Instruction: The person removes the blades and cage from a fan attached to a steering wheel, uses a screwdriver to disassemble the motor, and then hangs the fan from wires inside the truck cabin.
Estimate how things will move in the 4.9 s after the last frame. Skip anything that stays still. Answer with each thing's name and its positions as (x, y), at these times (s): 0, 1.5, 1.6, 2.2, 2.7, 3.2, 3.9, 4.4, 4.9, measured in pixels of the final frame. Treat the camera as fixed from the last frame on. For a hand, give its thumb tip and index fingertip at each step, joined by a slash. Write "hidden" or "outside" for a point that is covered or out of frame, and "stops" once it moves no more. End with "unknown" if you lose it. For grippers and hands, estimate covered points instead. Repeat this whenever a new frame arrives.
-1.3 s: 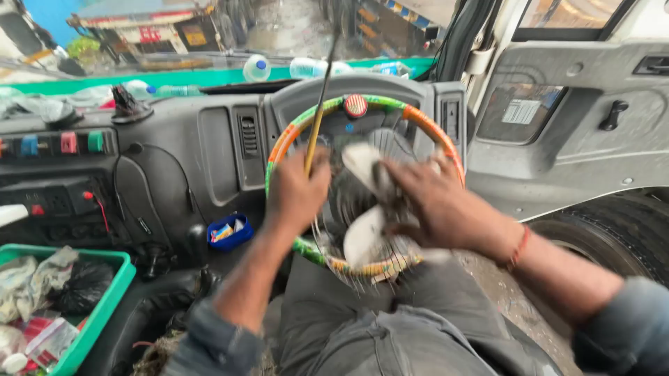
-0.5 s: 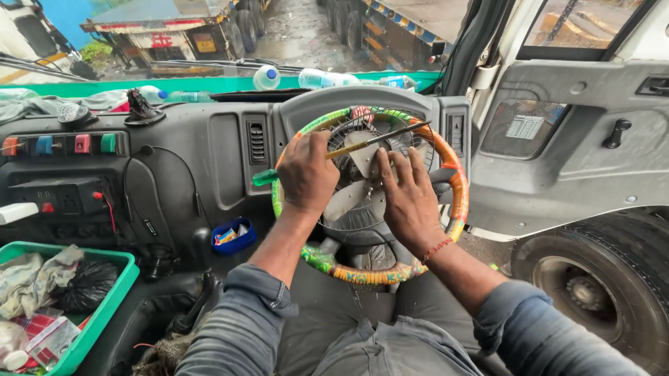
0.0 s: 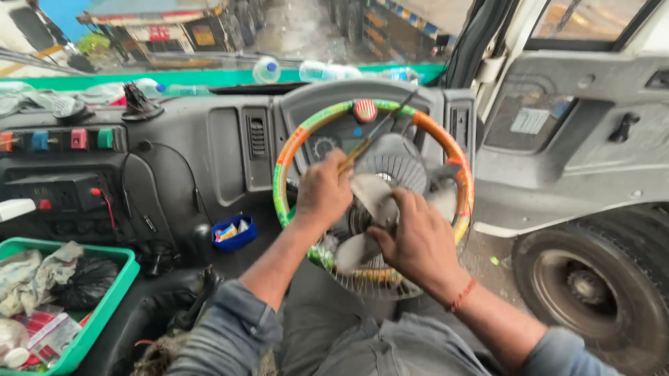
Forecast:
four-blade fan with rear wire cage: (385, 222) (397, 180) (396, 176) (396, 187) stops
long screwdriver with green handle: (350, 159) (329, 137) (332, 132) (328, 148) (322, 152) stops
left hand: (348, 167)/(346, 163) (345, 127)/(339, 141) (346, 130)/(339, 147) (343, 140)/(342, 150) (337, 140)/(340, 146) stops
right hand: (373, 228)/(395, 190) (417, 201)/(422, 192) (416, 195)/(429, 185) (392, 200)/(402, 150) (429, 241)/(429, 247) (439, 197)/(433, 189) (439, 266)/(420, 242) (455, 244)/(441, 237) (438, 194)/(433, 170)

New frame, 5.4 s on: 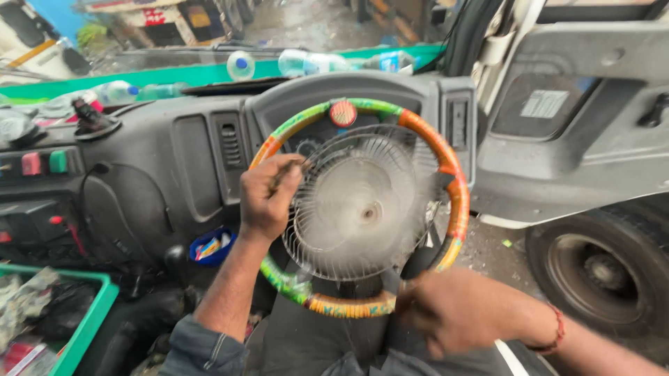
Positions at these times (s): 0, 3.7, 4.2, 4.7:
four-blade fan with rear wire cage: (369, 213) hidden hidden (389, 265)
long screwdriver with green handle: (275, 183) hidden hidden (330, 275)
left hand: (295, 170)/(303, 167) outside outside outside

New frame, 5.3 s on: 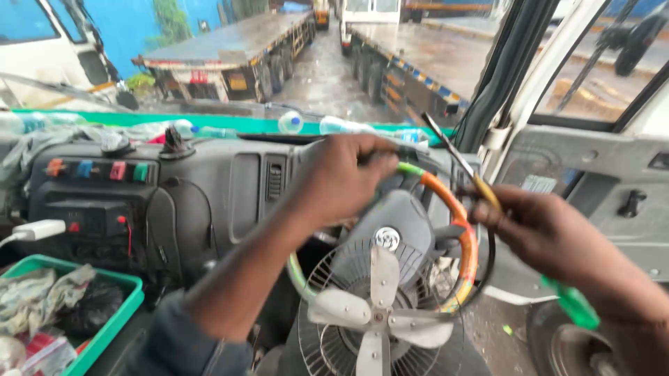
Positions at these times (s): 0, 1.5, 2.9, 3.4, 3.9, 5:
long screwdriver with green handle: (499, 207) (552, 228) (552, 236) (550, 242) (551, 243) (560, 250)
black fan cage clamp ring: (410, 235) (428, 250) (424, 249) (425, 250) (426, 249) (434, 254)
left hand: (392, 163)/(390, 156) (387, 211)/(390, 202) (390, 222)/(393, 214) (397, 225)/(397, 216) (399, 228)/(400, 219) (402, 229)/(404, 219)
right hand: (473, 217)/(464, 198) (489, 223)/(488, 214) (483, 233)/(485, 223) (482, 241)/(484, 230) (485, 243)/(487, 236) (494, 248)/(486, 236)

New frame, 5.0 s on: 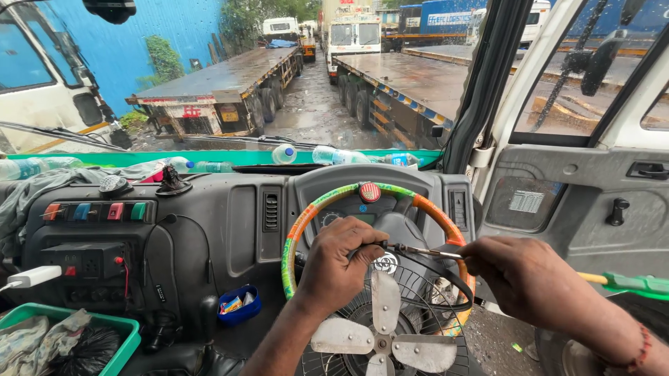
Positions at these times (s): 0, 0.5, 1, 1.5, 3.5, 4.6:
long screwdriver with green handle: (533, 269) (538, 266) (537, 271) (537, 267) hidden outside
round KOBRA wire fan grille: hidden hidden hidden hidden outside (73, 339)
black fan cage clamp ring: (416, 277) (416, 276) (416, 277) (416, 268) hidden (376, 271)
left hand: (384, 252)/(386, 243) (386, 254)/(387, 246) (389, 258)/(391, 248) (392, 260)/(394, 248) outside (70, 254)/(57, 242)

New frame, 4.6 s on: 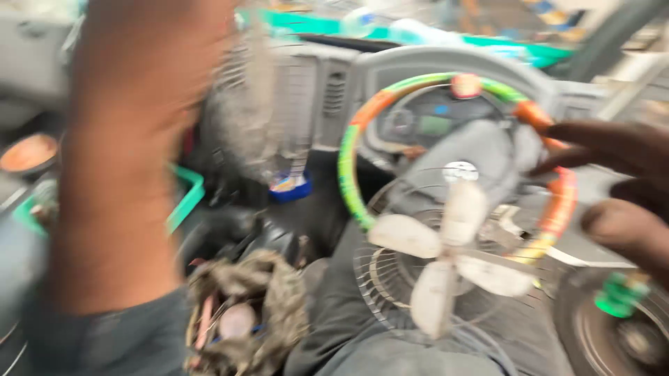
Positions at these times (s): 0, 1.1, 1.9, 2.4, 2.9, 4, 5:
four-blade fan with rear wire cage: (450, 254) (531, 247) (555, 244) (555, 244) (530, 244) (524, 247) (529, 250)
long screwdriver with green handle: (638, 274) hidden hidden outside outside outside outside
round KOBRA wire fan grille: (249, 99) hidden hidden (575, 229) (517, 236) (509, 241) (514, 245)
left hand: outside (489, 262)/(482, 247) outside/(647, 371) (437, 201)/(433, 192) (435, 231)/(419, 216) (441, 238)/(405, 221) (447, 243)/(412, 230)

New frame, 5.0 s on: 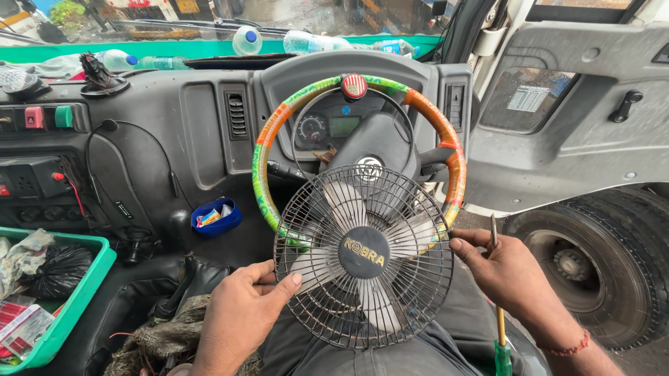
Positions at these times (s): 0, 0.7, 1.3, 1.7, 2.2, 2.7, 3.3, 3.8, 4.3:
four-blade fan with rear wire cage: (366, 258) (362, 259) (361, 258) (364, 264) (353, 264) (364, 259) (369, 255) (360, 271) (367, 256)
long screwdriver with green handle: (499, 305) (501, 309) (449, 132) (428, 137) (497, 136) (489, 209) (467, 229) (471, 243) (505, 283)
black fan cage clamp ring: (352, 138) (352, 138) (352, 138) (343, 143) (327, 121) (384, 258) (372, 261) (359, 279) (366, 260)
left hand: (302, 273)/(277, 268) (299, 274)/(267, 252) (297, 276)/(280, 253) (298, 285)/(274, 256) (292, 284)/(279, 255) (303, 278)/(276, 253) (283, 275)/(283, 254) (266, 265)/(271, 253) (286, 288)/(290, 281)
right hand: (453, 242)/(455, 240) (449, 248)/(453, 240) (420, 124)/(438, 132) (404, 124)/(411, 122) (438, 87)/(446, 96) (441, 179)/(439, 185) (433, 190)/(416, 187) (430, 207)/(413, 207) (456, 243)/(443, 230)

